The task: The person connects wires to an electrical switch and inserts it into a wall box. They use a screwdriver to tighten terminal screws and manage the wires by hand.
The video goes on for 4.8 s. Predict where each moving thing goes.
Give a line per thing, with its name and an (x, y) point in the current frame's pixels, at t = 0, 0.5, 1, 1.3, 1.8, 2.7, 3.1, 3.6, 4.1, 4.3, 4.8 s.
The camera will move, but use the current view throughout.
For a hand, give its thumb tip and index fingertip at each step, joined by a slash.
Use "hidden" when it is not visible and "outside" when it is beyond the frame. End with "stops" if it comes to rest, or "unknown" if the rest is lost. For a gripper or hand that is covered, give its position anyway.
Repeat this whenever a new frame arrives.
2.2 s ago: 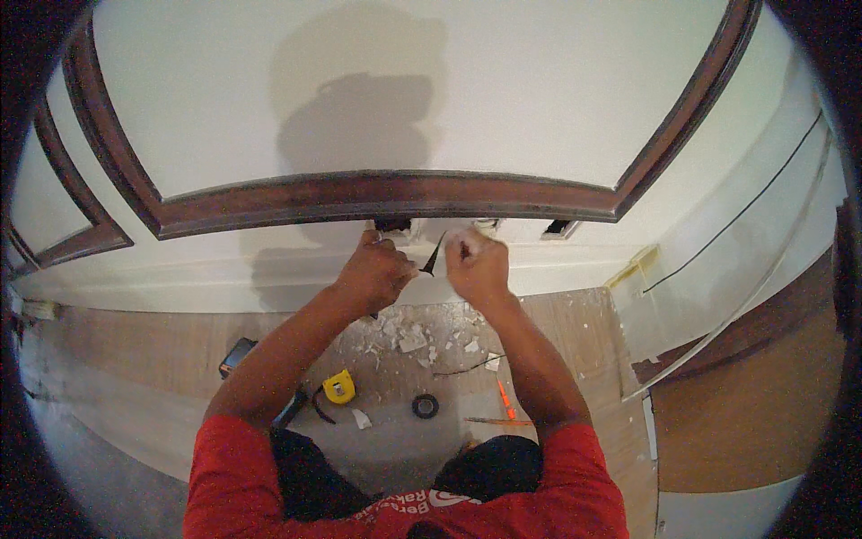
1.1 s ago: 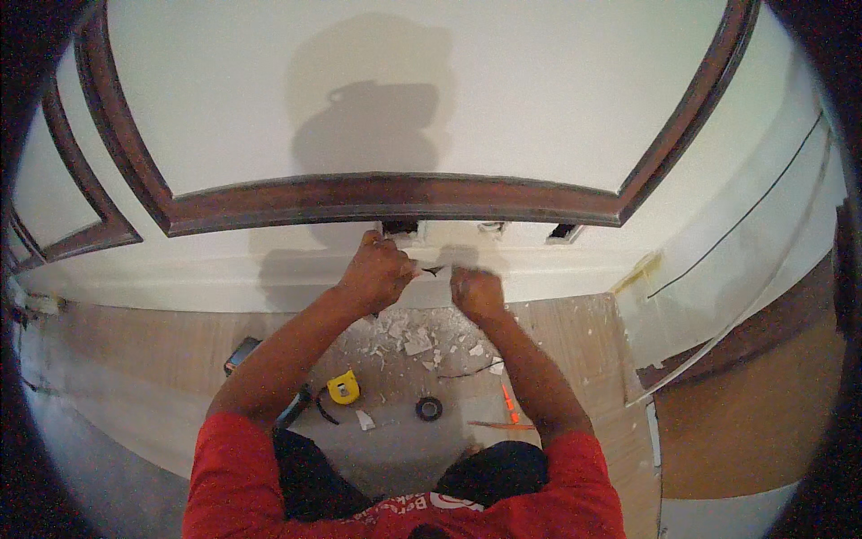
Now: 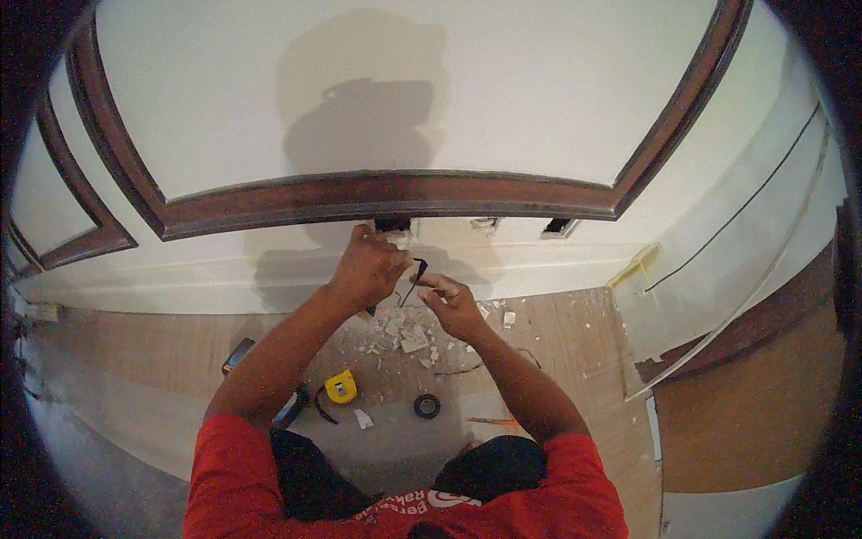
strip of black electrical tape: (415, 280) (435, 279) (422, 276) (437, 263) (424, 271) (419, 270) (426, 256) (428, 257) (431, 256) (431, 259) (429, 264)
right hand: (421, 296)/(416, 278) (441, 266)/(437, 273) (417, 308)/(412, 299) (449, 264)/(452, 263) (421, 302)/(424, 300) (417, 301)/(417, 297) (440, 234)/(445, 231) (443, 270)/(444, 269) (461, 230)/(458, 229) (423, 252)/(416, 243) (443, 273)/(440, 266)

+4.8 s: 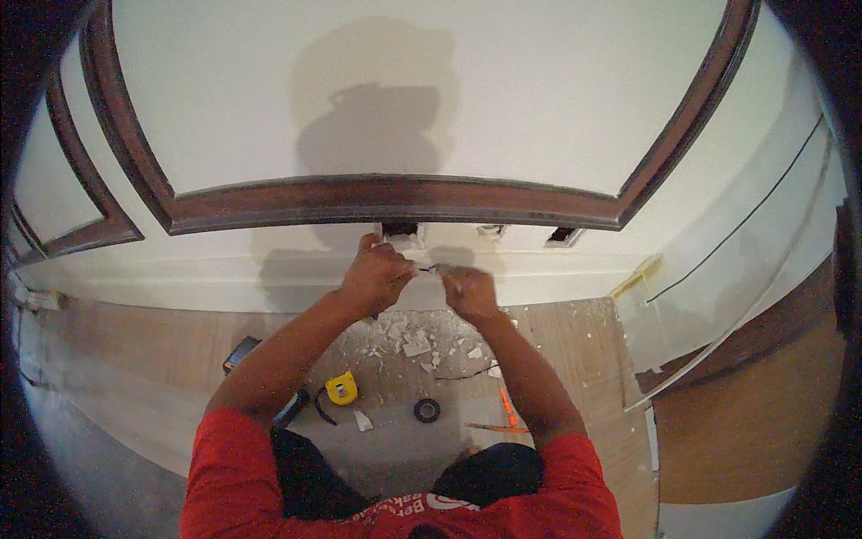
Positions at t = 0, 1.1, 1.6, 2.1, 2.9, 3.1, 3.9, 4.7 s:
white and black electrical switch: hidden (376, 314) (380, 286) (372, 301) (359, 301) stops
strip of black electrical tape: (431, 269) (426, 261) (433, 319) (438, 363) (457, 352) stops
cable with blue and brown wires: (419, 269) (418, 261) (414, 258) (410, 254) (397, 261) (396, 264) (377, 278) hidden
left hand: (409, 274)/(406, 273) (407, 270)/(401, 271) (401, 241)/(402, 240) (397, 260)/(394, 257) (309, 290)/(340, 298) (332, 289)/(370, 291) (331, 277)/(361, 278) (331, 281)/(363, 283)
right hand: (445, 279)/(442, 271) (440, 269)/(432, 259) (396, 346)/(390, 341) (437, 353)/(445, 350) (425, 270)/(413, 266) (418, 262)/(404, 259) (379, 276)/(377, 275) (374, 287)/(381, 282)

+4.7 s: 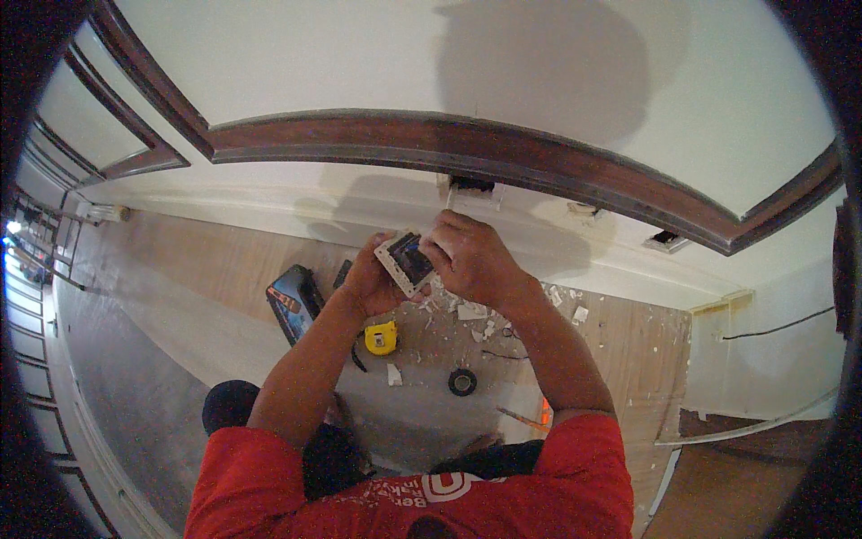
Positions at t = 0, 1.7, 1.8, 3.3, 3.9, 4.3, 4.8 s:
white and black electrical switch: (408, 261) (410, 242) (412, 242) (424, 241) (411, 230) (407, 232) (419, 245)
cable with blue and brown wires: hidden (437, 232) (438, 232) (450, 224) (449, 220) (439, 221) (440, 211)
left hand: (384, 229)/(420, 237) (399, 239)/(403, 218) (400, 240)/(405, 219) (408, 230)/(424, 218) (388, 212)/(418, 218) (397, 218)/(399, 206) (417, 216)/(421, 213)
right hand: (426, 251)/(435, 246) (453, 256)/(453, 247) (454, 258)/(453, 247) (464, 261)/(463, 250) (469, 236)/(468, 219) (450, 234)/(452, 226) (440, 219)/(440, 210)

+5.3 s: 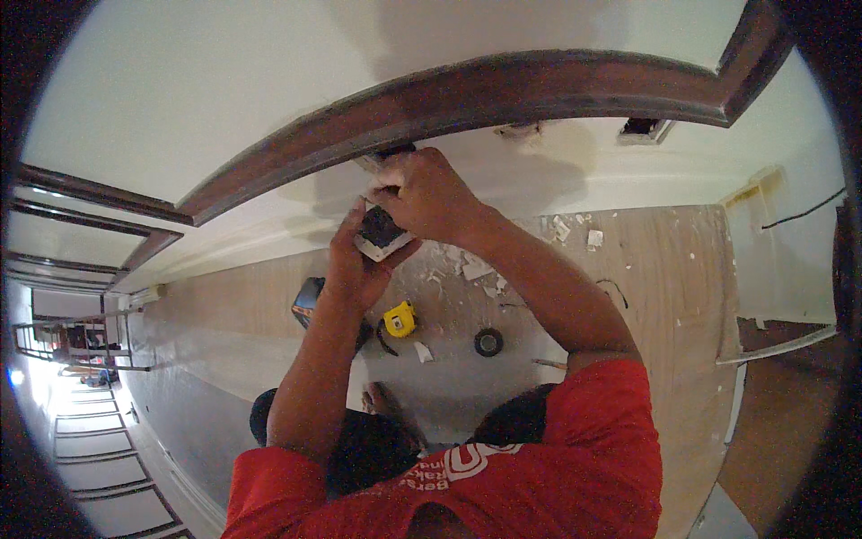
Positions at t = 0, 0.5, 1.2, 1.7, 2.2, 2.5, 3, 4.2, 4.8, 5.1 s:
orange screwdriver: (575, 358) (575, 358) (594, 328) (465, 251) (428, 242) (425, 238) (422, 238) (431, 240) stops
cable with blue and brown wires: (369, 195) (376, 187) (378, 185) (377, 184) (374, 187) (378, 188) (381, 191) (388, 193) stops
right hand: (373, 200)/(378, 192) (558, 281)/(564, 275) (587, 336)/(590, 328) (485, 287)/(480, 256) (457, 295)/(451, 251) (451, 294)/(446, 244) (445, 291)/(440, 245) (445, 264)/(455, 254) (445, 278)/(444, 248) (438, 274)/(450, 264)

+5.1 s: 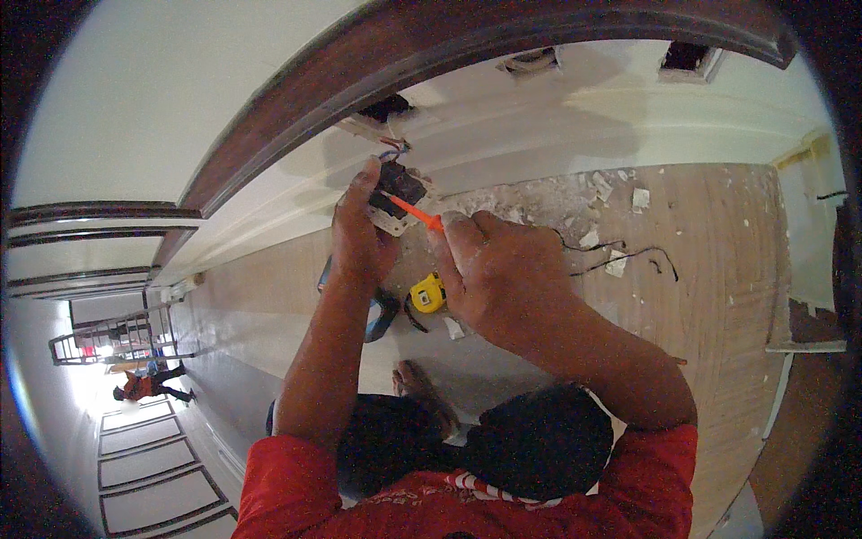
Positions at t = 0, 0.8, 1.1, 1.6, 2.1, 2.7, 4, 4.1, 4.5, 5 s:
right hand: (446, 251)/(461, 237) (447, 230)/(464, 231) (449, 239)/(465, 231) (448, 264)/(457, 239) (447, 264)/(449, 226) (443, 268)/(433, 227) (441, 211)/(463, 222) (441, 212)/(462, 221) (451, 259)/(450, 231) (439, 232)/(453, 222)

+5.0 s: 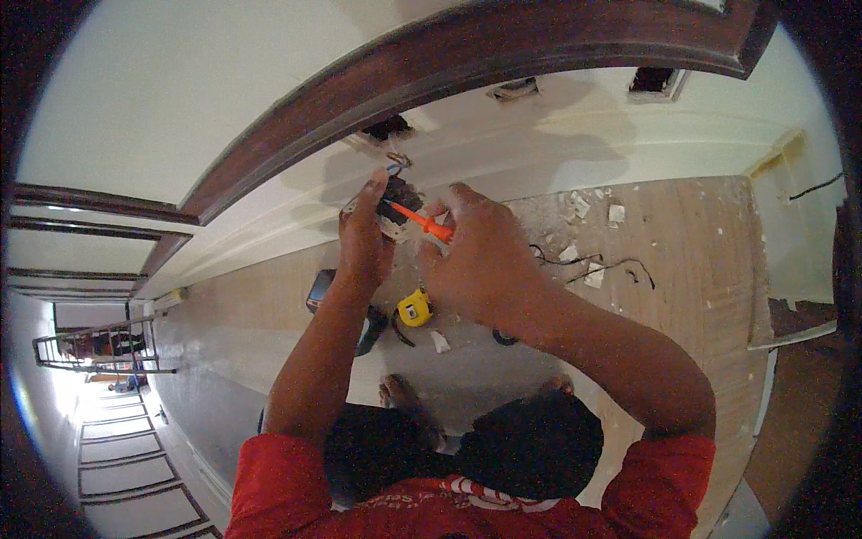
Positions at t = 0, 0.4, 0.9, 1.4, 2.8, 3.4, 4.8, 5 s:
orange screwdriver: (426, 224) (414, 218) (414, 218) (409, 212) (393, 208) (419, 216) (398, 215) (402, 214)
right hand: (433, 236)/(445, 229) (440, 246)/(450, 238) (438, 245)/(442, 220) (436, 221)/(452, 226) (425, 252)/(423, 217) (424, 223)/(436, 203) (411, 237)/(428, 238) (414, 230)/(429, 232)

